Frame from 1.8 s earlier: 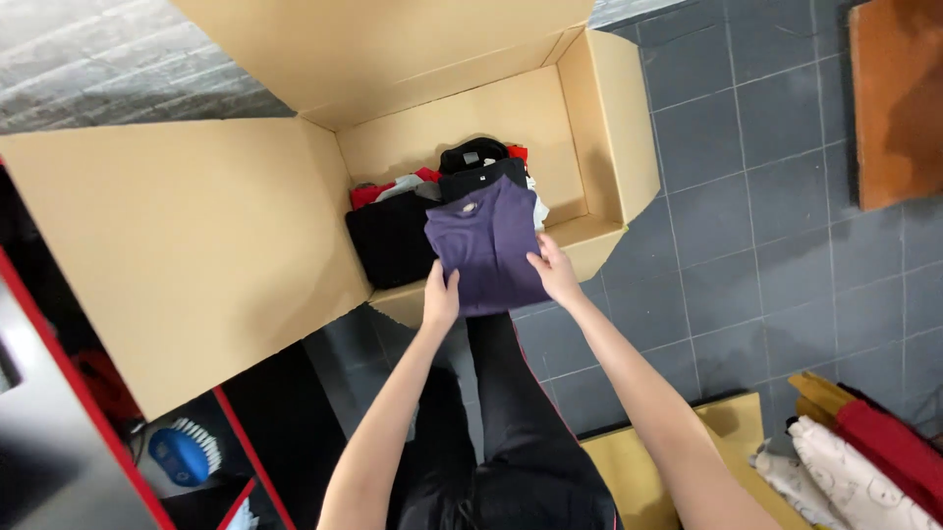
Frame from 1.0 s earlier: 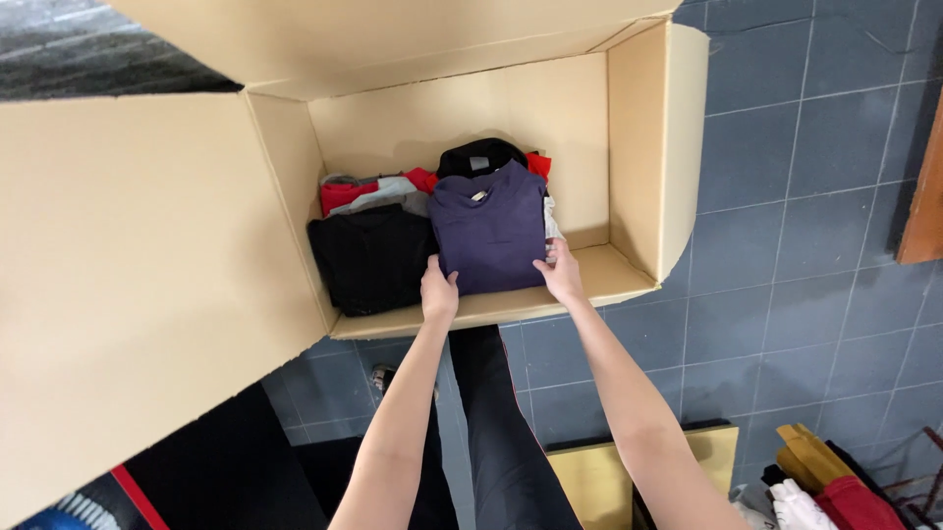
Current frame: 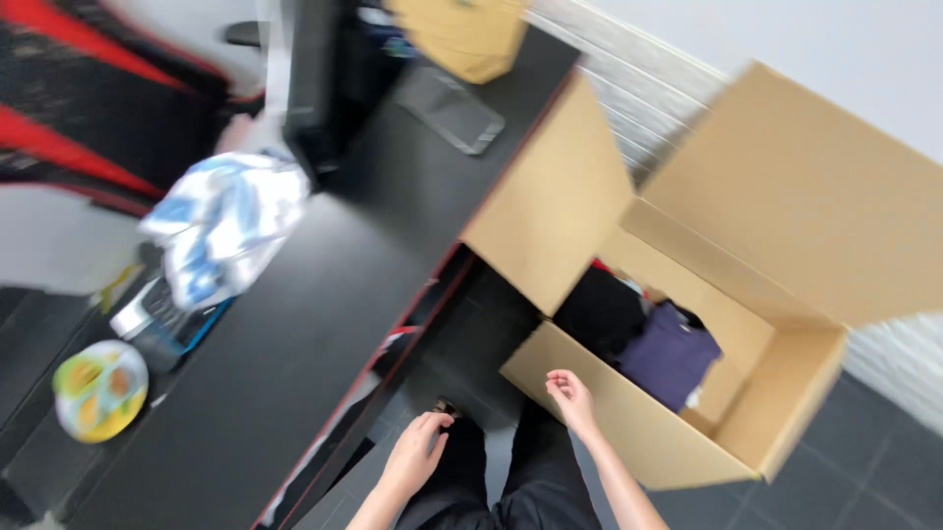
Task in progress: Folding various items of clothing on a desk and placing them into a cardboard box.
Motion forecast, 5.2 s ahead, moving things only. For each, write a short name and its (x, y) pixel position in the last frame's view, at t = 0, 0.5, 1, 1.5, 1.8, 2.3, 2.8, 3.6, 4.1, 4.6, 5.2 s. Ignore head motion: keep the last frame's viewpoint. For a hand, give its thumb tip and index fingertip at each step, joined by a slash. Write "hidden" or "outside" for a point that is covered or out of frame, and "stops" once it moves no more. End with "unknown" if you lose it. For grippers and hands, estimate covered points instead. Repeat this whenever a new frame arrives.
white and blue striped zip jacket: (224, 224) (224, 224) (224, 224) (220, 231) (219, 235) (130, 217) (137, 275) (204, 437) (219, 427) (191, 448) (170, 466)
left hand: (445, 435)/(451, 425) (228, 479)/(196, 467) (207, 491)/(174, 480) (206, 485)/(180, 476) (208, 485)/(180, 477) (203, 486)/(176, 476) (211, 387)/(116, 375) outside (268, 437)/(261, 429) (231, 458)/(226, 467) (196, 491)/(208, 495)
right hand: (549, 383)/(548, 377) (385, 371)/(382, 368) (228, 246)/(242, 236) (234, 217)/(243, 169) (229, 199)/(237, 193) (138, 176)/(127, 156) (151, 223)/(104, 190) (332, 410)/(308, 391) (313, 416)/(276, 398) (276, 448)/(272, 443) (257, 483)/(256, 470)

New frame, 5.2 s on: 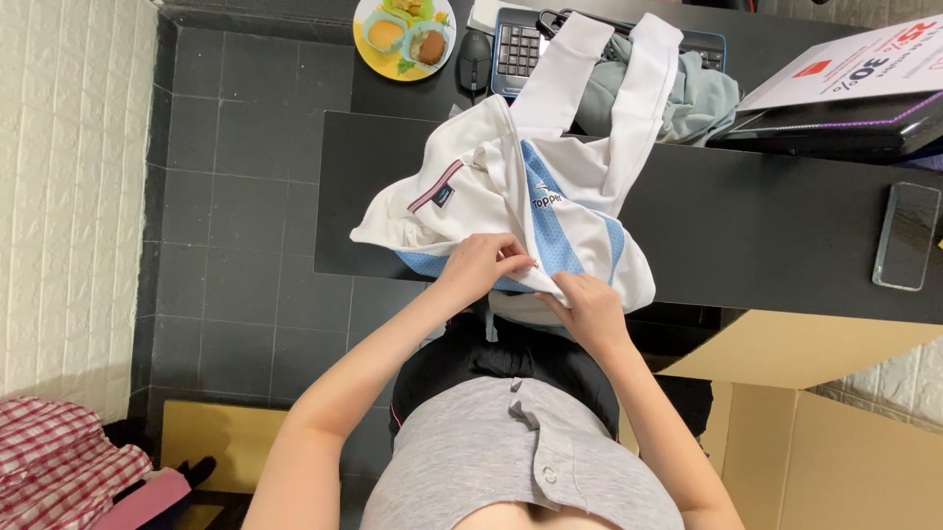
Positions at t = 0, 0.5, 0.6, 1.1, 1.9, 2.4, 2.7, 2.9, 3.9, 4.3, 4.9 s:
white and blue striped zip jacket: (519, 213) (527, 218) (524, 216) (529, 211) (548, 254) (576, 329) (647, 393) (722, 498) (892, 439) outside (827, 237)
left hand: (532, 261)/(524, 267) (426, 182)/(411, 177) (418, 171)/(401, 170) (409, 155)/(401, 160) (496, 262)/(511, 255) (550, 284)/(586, 240) (588, 328)/(609, 319) (659, 455)/(665, 463) outside/(934, 174) unknown
right hand: (540, 294)/(555, 289) (578, 307)/(584, 309) (576, 308)/(580, 310) (585, 295)/(588, 297) (570, 256)/(556, 229) (636, 400)/(634, 398) (756, 479)/(766, 452) outside outside outside (737, 405)/(744, 403)

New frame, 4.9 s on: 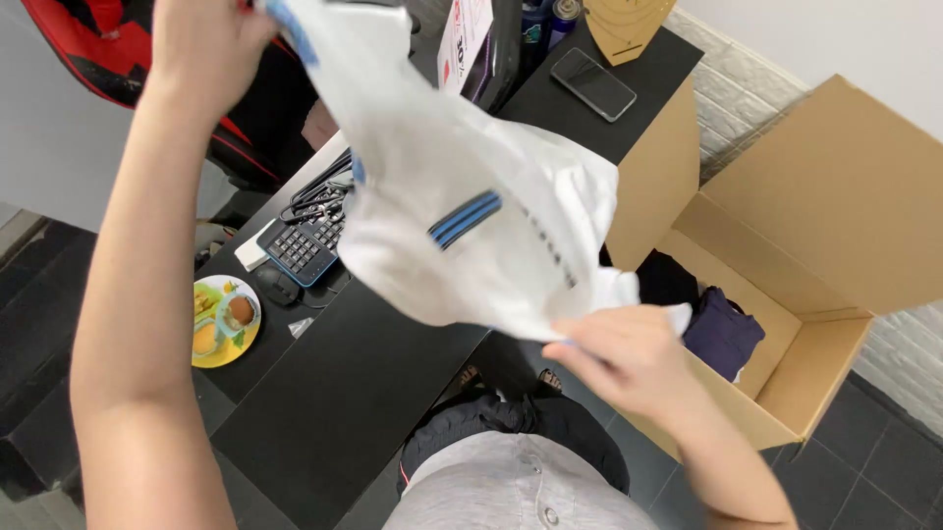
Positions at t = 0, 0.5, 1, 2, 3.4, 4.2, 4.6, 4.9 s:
white and blue striped zip jacket: (479, 221) (427, 272) (409, 294) (421, 290) (426, 303) (432, 312) (412, 293) (406, 281)
left hand: (286, 44)/(301, 42) (272, 279)/(267, 266) (288, 397)/(304, 382) (343, 348)/(293, 359) (424, 478)/(437, 475) (455, 496)/(444, 486) (336, 431)/(324, 429) (310, 384)/(299, 397)
right hand: (554, 350)/(564, 338) (409, 410)/(419, 413) (439, 253)/(431, 235) (444, 199)/(443, 166) (586, 227)/(594, 212) (602, 236)/(593, 235) (563, 181)/(557, 174) (519, 169)/(519, 160)

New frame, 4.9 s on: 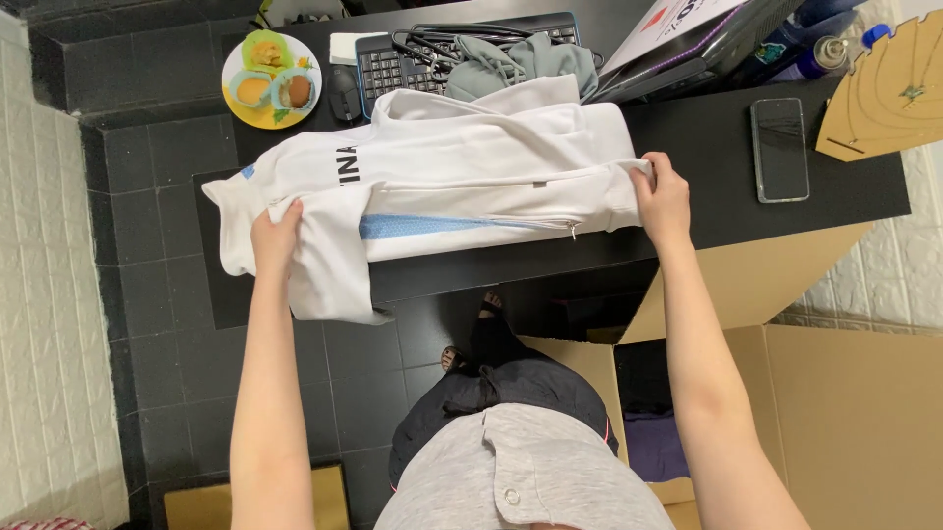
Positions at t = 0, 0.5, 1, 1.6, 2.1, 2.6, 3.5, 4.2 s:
left hand: (303, 201)/(288, 204) (304, 300)/(281, 308) (369, 307)/(361, 310) (300, 197)/(328, 177) (365, 219)/(374, 219) (309, 258)/(279, 264) (308, 290)/(323, 269) (325, 164)/(302, 157)
right hand: (634, 171)/(642, 163) (634, 168)/(653, 166) (449, 282)/(450, 256) (562, 250)/(562, 227) (639, 170)/(645, 158) (630, 199)/(639, 165) (622, 242)/(606, 227) (580, 179)/(574, 160)

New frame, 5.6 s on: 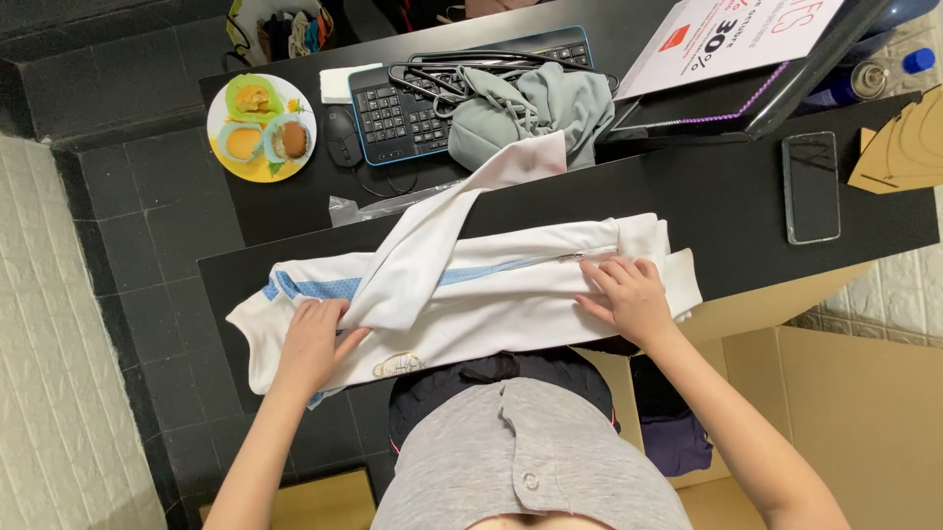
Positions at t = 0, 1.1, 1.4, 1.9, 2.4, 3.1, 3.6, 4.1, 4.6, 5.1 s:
white and blue striped zip jacket: (471, 294) (458, 304) (475, 304) (486, 301) (491, 298) (500, 280) (459, 292) (444, 297) (479, 275) (523, 244)
left hand: (364, 330)/(348, 311) (357, 348)/(348, 335) (354, 350)/(343, 347) (332, 299)/(323, 296) (447, 327)/(433, 276) (469, 306)/(457, 259) (495, 266)/(506, 239) (503, 264)/(478, 231) (443, 304)/(425, 265) (446, 302)/(440, 269)
right hand: (579, 293)/(582, 266) (529, 238)/(529, 213) (650, 276)/(657, 256) (680, 258)/(685, 230) (597, 271)/(614, 232) (662, 249)/(695, 250) (572, 289)/(601, 263) (528, 286)/(538, 254) (573, 261)/(615, 224) (601, 213)/(633, 162)

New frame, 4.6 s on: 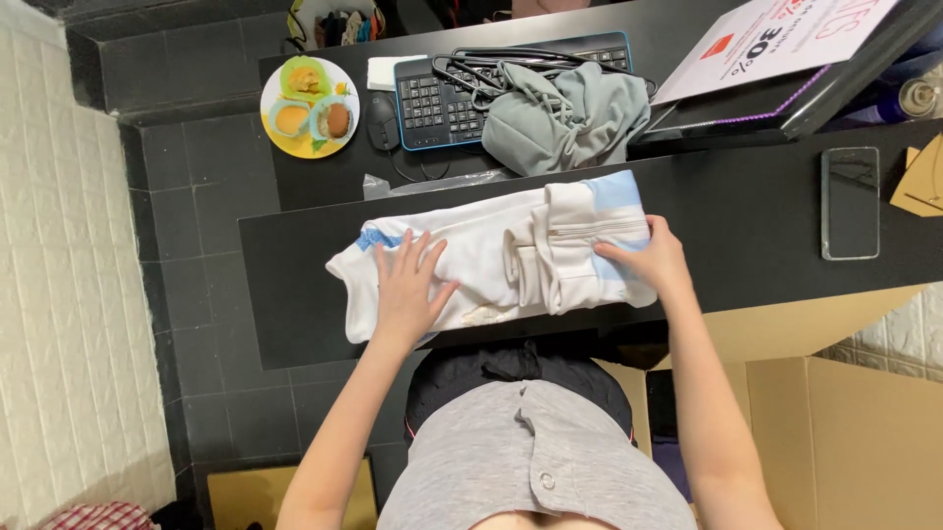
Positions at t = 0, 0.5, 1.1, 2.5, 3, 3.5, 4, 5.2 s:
white and blue striped zip jacket: (498, 258) (543, 227) (505, 234) (502, 247) (502, 256) (604, 217) (592, 244) (586, 234)
left hand: (460, 280)/(446, 240) (463, 280)/(460, 247) (420, 248)/(424, 243) (452, 243)/(405, 211) (512, 220)/(495, 202) (521, 219)/(532, 224) (541, 218)/(533, 179) (569, 237)/(541, 191)
right hand: (592, 253)/(638, 221) (623, 201)/(660, 150) (456, 299)/(441, 266) (552, 264)/(594, 250) (526, 281)/(558, 266) (628, 260)/(622, 255) (657, 280)/(689, 262) (606, 261)/(678, 239)

